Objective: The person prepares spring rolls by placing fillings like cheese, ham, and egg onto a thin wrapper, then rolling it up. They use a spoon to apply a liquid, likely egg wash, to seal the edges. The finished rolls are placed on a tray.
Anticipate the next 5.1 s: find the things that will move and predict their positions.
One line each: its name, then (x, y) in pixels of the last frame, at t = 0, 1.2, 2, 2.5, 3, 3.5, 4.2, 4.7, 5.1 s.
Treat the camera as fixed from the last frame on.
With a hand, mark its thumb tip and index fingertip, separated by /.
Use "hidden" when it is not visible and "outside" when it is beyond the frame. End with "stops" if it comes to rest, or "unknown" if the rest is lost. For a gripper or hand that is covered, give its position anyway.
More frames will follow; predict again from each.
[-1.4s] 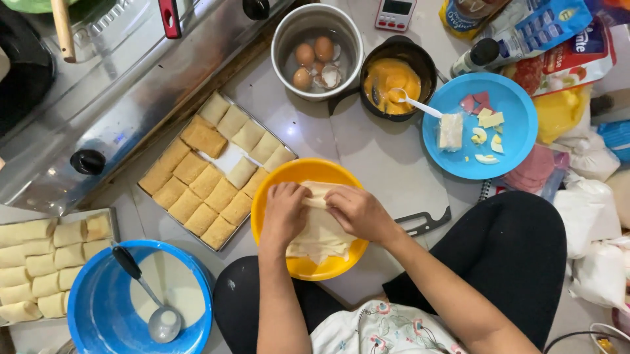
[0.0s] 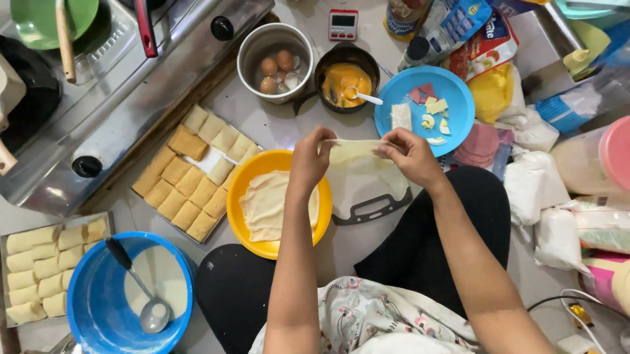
thin spring roll wrapper: (362, 172) (358, 152) (355, 151) (358, 161) (356, 158) (355, 161) stops
left hand: (332, 144)/(334, 139) (353, 171)/(349, 173) (346, 172)/(349, 164) (352, 195)/(347, 187) (339, 162)/(330, 151) (332, 143)/(329, 141) (335, 148)/(329, 137) (360, 181)/(349, 166) (370, 202)/(349, 185)
right hand: (378, 147)/(378, 142) (385, 153)/(389, 155) (379, 157)/(381, 159) (394, 178)/(396, 178) (372, 144)/(370, 137) (365, 136)/(363, 129) (371, 126)/(366, 121) (377, 144)/(378, 135) (404, 165)/(407, 156)

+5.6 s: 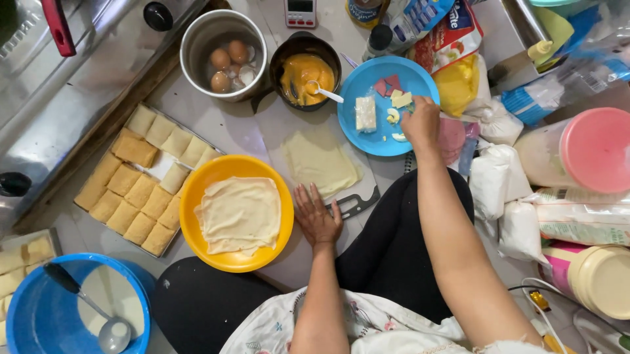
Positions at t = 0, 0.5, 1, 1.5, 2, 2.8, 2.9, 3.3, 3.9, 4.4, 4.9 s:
small square cheese slice: (403, 99) (399, 96) (323, 167) (324, 172) (322, 171) (322, 171) (322, 171) (322, 171) (322, 171) hidden hidden
small pink ham piece: (386, 87) (386, 87) (386, 87) (386, 87) (386, 87) (386, 87) (386, 87) (387, 85) (370, 102) (323, 173) (321, 174)
left hand: (335, 201)/(312, 184) (335, 201)/(305, 185) (337, 200)/(304, 186) (337, 201)/(303, 186) (335, 201)/(307, 183) (336, 200)/(313, 180) (336, 199)/(314, 181) (340, 199)/(337, 176) (330, 200)/(306, 188) (329, 201)/(306, 187) (331, 200)/(325, 188)
right hand: (407, 114)/(413, 100) (406, 101)/(406, 96) (329, 168)/(327, 165) (329, 165)/(325, 163) (329, 149)/(335, 146) (392, 100)/(396, 91) (391, 94)/(400, 87) (386, 99)/(392, 91) (375, 103)/(376, 98) (322, 175)/(323, 169) (325, 179)/(324, 163)

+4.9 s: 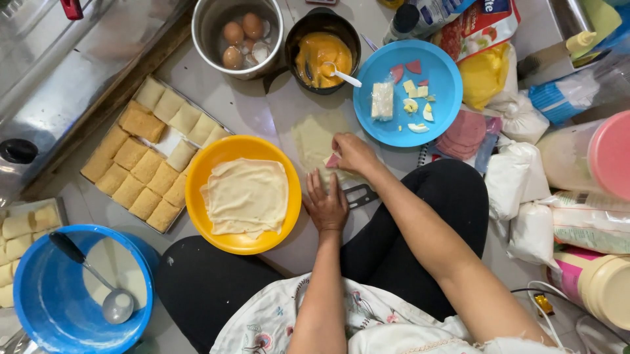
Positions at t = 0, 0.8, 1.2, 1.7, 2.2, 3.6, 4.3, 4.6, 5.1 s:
right hand: (335, 167)/(335, 150) (390, 110)/(392, 113) (423, 88)/(430, 75) (424, 79)/(429, 75) (423, 116)/(415, 112) (428, 109)/(428, 102) (406, 112)/(413, 101) (402, 111)/(409, 98) (402, 114)/(405, 107)

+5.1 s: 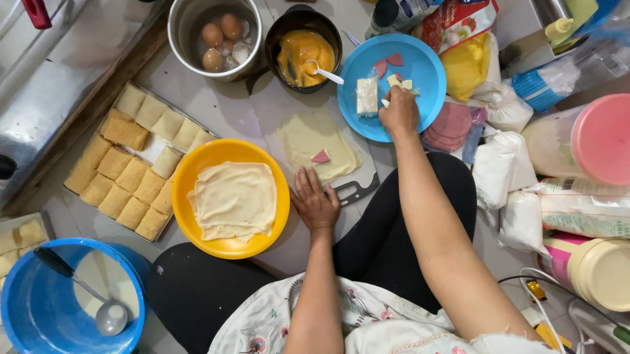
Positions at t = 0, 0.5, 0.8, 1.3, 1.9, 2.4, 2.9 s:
boiled egg slice: (385, 102) (328, 145) stops
right hand: (387, 109)/(389, 102) (327, 153)/(330, 142) (329, 152)/(328, 143) (332, 148)/(330, 144) stops

